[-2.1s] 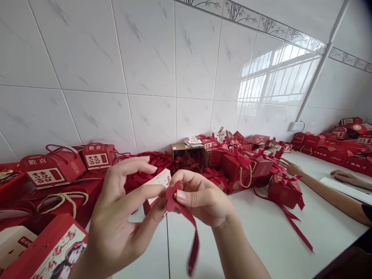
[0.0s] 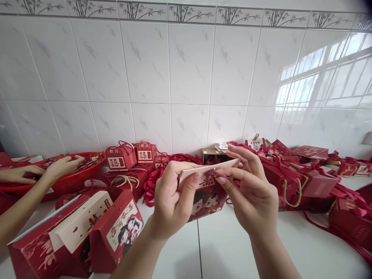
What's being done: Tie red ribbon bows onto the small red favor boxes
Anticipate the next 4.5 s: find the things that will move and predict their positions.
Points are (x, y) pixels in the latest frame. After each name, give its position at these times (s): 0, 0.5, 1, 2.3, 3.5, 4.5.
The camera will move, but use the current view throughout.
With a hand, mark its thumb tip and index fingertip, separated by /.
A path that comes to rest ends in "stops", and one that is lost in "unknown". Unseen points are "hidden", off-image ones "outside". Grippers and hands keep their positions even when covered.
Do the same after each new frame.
cream-topped red favor box with cartoon couple: (206, 192) (214, 191) (194, 188) (219, 199) (208, 207) (213, 196)
red handle strap with flower-shaped end: (220, 188) (220, 181) (199, 180) (264, 202) (248, 208) (245, 225)
left hand: (197, 175)/(200, 169) (217, 189)/(205, 180) (195, 167)/(178, 177) (224, 207)/(219, 207) (225, 212)/(216, 210) (217, 205)/(221, 200)
right hand: (221, 177)/(217, 173) (220, 176)/(230, 168) (227, 172)/(231, 169) (267, 182)/(265, 160) (228, 200)/(216, 201) (234, 214)/(221, 210)

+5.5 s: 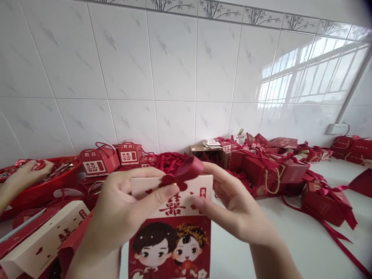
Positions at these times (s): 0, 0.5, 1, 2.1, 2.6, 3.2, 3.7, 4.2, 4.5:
cream-topped red favor box with cartoon couple: (170, 231) (204, 173) (211, 182) stops
red handle strap with flower-shaped end: (186, 172) (207, 154) hidden hidden hidden hidden hidden hidden hidden
red favor box with bride and groom: (73, 248) (73, 248) (117, 229) (138, 178) (120, 177) (107, 176) (118, 172) (185, 196) (181, 202)
red handle strap with flower-shaped end: hidden hidden hidden hidden hidden hidden (193, 179) (205, 154) (196, 152)
red handle strap with flower-shaped end: hidden hidden hidden hidden hidden hidden hidden (216, 218) (203, 225)
right hand: (197, 201)/(187, 176) (209, 166)/(210, 173) (209, 164)/(211, 159) (194, 176)/(189, 177) (193, 177)/(192, 173) (190, 173)/(192, 171) (190, 179)/(189, 178) (211, 155)/(210, 156) (205, 159)/(205, 159)

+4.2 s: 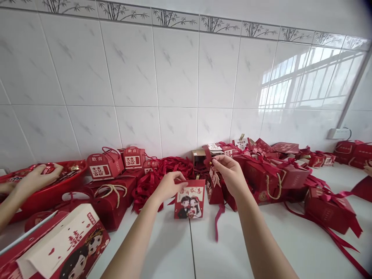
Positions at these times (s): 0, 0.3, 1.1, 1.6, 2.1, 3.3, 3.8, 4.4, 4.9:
red favor box with bride and groom: (189, 200) (187, 204) (187, 204) (187, 204) (187, 204) (187, 195) (194, 196) (202, 197) (197, 192)
red handle strap with flower-shaped end: (208, 159) (199, 158) (186, 231) (180, 237) (174, 236) (184, 206) (181, 214) (206, 227) (158, 176)
red handle strap with flower-shaped end: (219, 221) (208, 226) stops
left hand: (189, 180)/(185, 183) (189, 177)/(187, 170) (184, 199)/(194, 199) (191, 196)/(197, 185) (187, 194)/(193, 199) (186, 181)/(182, 168) (184, 175)/(183, 177) (189, 187)/(198, 186) (163, 184)/(152, 170)
right hand: (213, 160)/(212, 161) (208, 164)/(207, 164) (206, 190)/(199, 197) (205, 195)/(192, 206) (199, 197)/(189, 209) (213, 180)/(209, 180) (203, 179)/(203, 181) (210, 183)/(220, 174) (201, 200)/(208, 201)

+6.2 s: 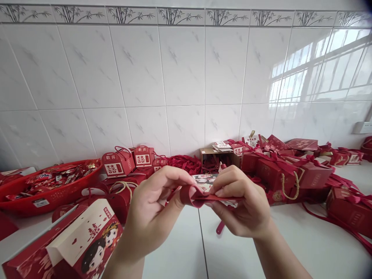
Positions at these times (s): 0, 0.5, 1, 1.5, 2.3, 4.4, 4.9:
cream-topped red favor box with cartoon couple: (222, 167) (222, 167) (222, 167) hidden hidden hidden (323, 217)
red favor box with bride and groom: (212, 191) (202, 193) (209, 189) (206, 194) (197, 226) hidden hidden
red handle strap with flower-shaped end: (189, 195) (196, 213) (200, 201) (196, 183) (191, 182) hidden hidden
left hand: (195, 186)/(195, 189) (201, 203)/(204, 197) (205, 197)/(192, 181) (203, 182)/(188, 170) (193, 174)/(190, 168) unknown
right hand: (211, 201)/(219, 204) (215, 203)/(225, 213) (216, 197)/(229, 202) (209, 191)/(223, 193) (195, 189)/(196, 177) unknown

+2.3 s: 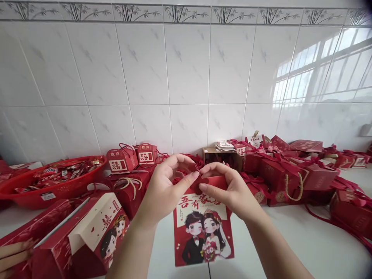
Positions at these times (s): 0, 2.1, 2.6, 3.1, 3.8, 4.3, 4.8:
red handle strap with flower-shaped end: (224, 221) (224, 221) (224, 221) (224, 221) (224, 221) (224, 221) (220, 215)
red satin ribbon: hidden (188, 195) (188, 195) (188, 191) (201, 162) (198, 196) (198, 196)

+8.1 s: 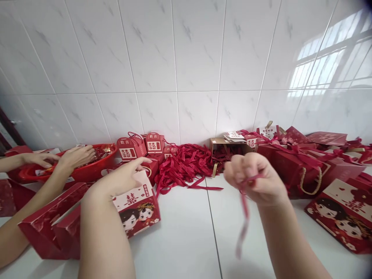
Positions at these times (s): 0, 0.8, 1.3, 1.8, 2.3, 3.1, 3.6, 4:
red handle strap with flower-shaped end: (245, 211) (214, 184) (210, 180) (212, 183) (222, 178) (203, 158) (192, 175) (199, 179)
cream-topped red favor box with cartoon couple: (137, 205) (211, 176) (207, 176) (212, 182) (215, 181) (230, 173) (214, 184) (224, 183)
left hand: (144, 182)/(155, 164) (198, 156)/(197, 149) (198, 147)/(195, 151) (206, 156)/(204, 160) (206, 161)/(208, 165) (181, 157)/(180, 161) (192, 166)/(205, 159) (209, 175)/(220, 174)
right hand: (245, 187)/(250, 179) (222, 160)/(222, 161) (216, 162)/(221, 161) (216, 167)/(220, 165) (221, 161)/(232, 153) (227, 165)/(240, 162) (218, 194)/(232, 191) (221, 190)/(235, 189)

